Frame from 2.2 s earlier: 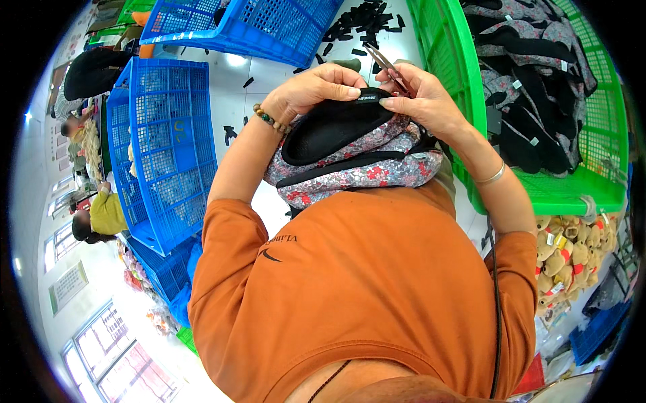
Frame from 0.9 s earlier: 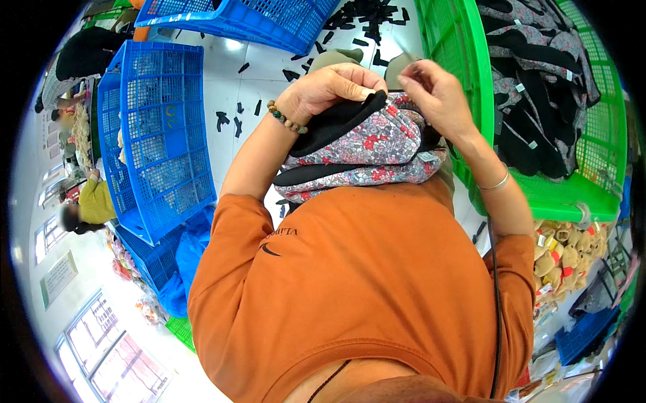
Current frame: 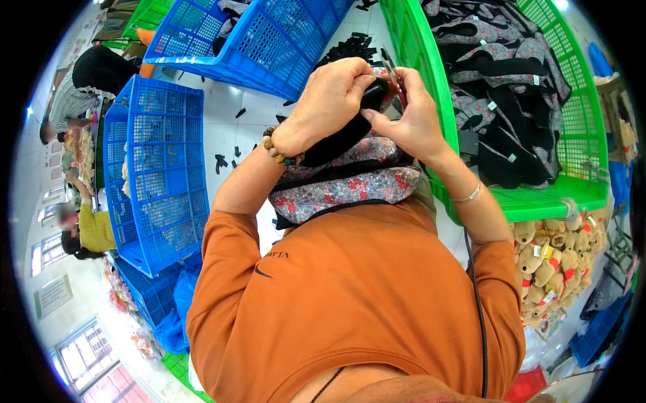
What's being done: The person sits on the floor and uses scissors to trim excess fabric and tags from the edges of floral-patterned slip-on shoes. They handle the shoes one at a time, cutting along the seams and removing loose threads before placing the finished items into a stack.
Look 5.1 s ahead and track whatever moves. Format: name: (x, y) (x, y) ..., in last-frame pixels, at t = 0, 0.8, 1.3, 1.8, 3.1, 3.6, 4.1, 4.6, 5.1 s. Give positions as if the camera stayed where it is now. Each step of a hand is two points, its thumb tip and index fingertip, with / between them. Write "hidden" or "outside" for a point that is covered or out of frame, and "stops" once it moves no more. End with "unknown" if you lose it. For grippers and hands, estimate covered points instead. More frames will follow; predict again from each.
floral slip-on shoe with black lining: (348, 123) (335, 134) (332, 140) (336, 145) (339, 147) stops
small metal thread scissors: (393, 76) (378, 97) (372, 91) (376, 99) (385, 111) (384, 109) (385, 109) (383, 105) (388, 112)
left hand: (371, 78)/(369, 75) (356, 106)/(364, 104) (351, 103)/(359, 105) (350, 106)/(358, 108) (356, 110)/(362, 111) stops
right hand: (367, 110)/(392, 75) (372, 112)/(371, 108) (367, 113)/(368, 114) (366, 118)/(375, 114) (382, 120)/(408, 118) (380, 118)/(404, 117) (383, 122)/(407, 121) (379, 115)/(403, 117) (382, 122)/(409, 124)

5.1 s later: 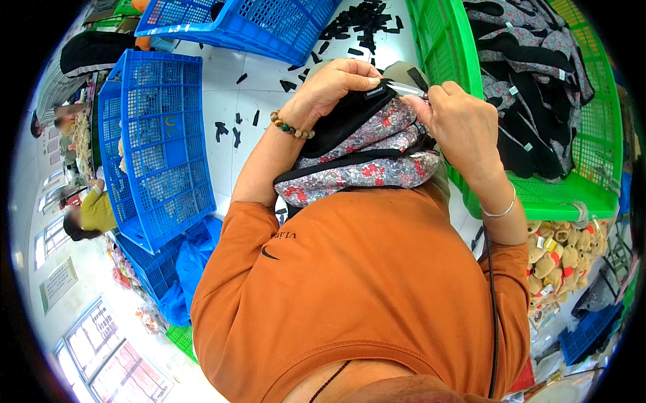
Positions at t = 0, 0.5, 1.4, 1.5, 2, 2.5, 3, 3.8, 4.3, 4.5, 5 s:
small metal thread scissors: (415, 92) (412, 90) (398, 76) (399, 76) (432, 51) (405, 72) (400, 76) (391, 77) (394, 71) stops
left hand: (377, 81)/(380, 84) (378, 81)/(381, 85) (383, 85)/(390, 86) (383, 85)/(390, 86) (381, 81)/(389, 84) (384, 87)/(389, 89) (357, 106)/(367, 100) (359, 98)/(373, 86) (366, 91)/(368, 88) (360, 76)/(362, 73) (338, 73)/(342, 64)
right hand: (409, 103)/(438, 108) (406, 99)/(434, 107) (396, 103)/(402, 99) (395, 102)/(400, 96) (411, 68)/(416, 72) (396, 92)/(400, 91) (400, 96)/(401, 94) (389, 94)/(392, 102) (392, 89)/(394, 100) stops

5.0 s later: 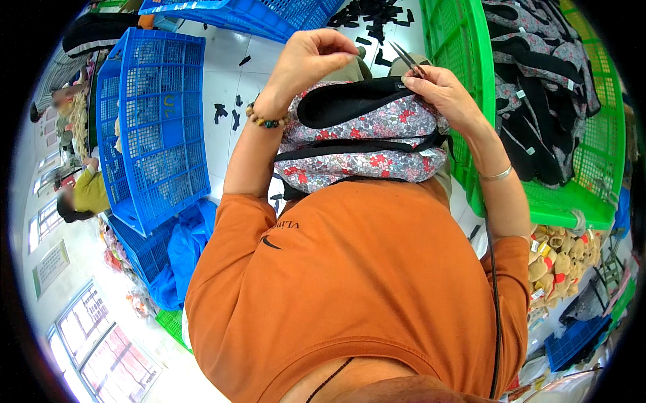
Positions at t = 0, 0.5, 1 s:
floral slip-on shoe with black lining: (361, 111) (315, 44) hidden
small metal thread scissors: (410, 62) (443, 49) (443, 45)
left hand: (351, 58)/(355, 49) (286, 30)/(294, 30) (351, 74)/(351, 66)
right hand: (406, 79)/(405, 90) (432, 56)/(424, 65) (432, 56)/(425, 65)

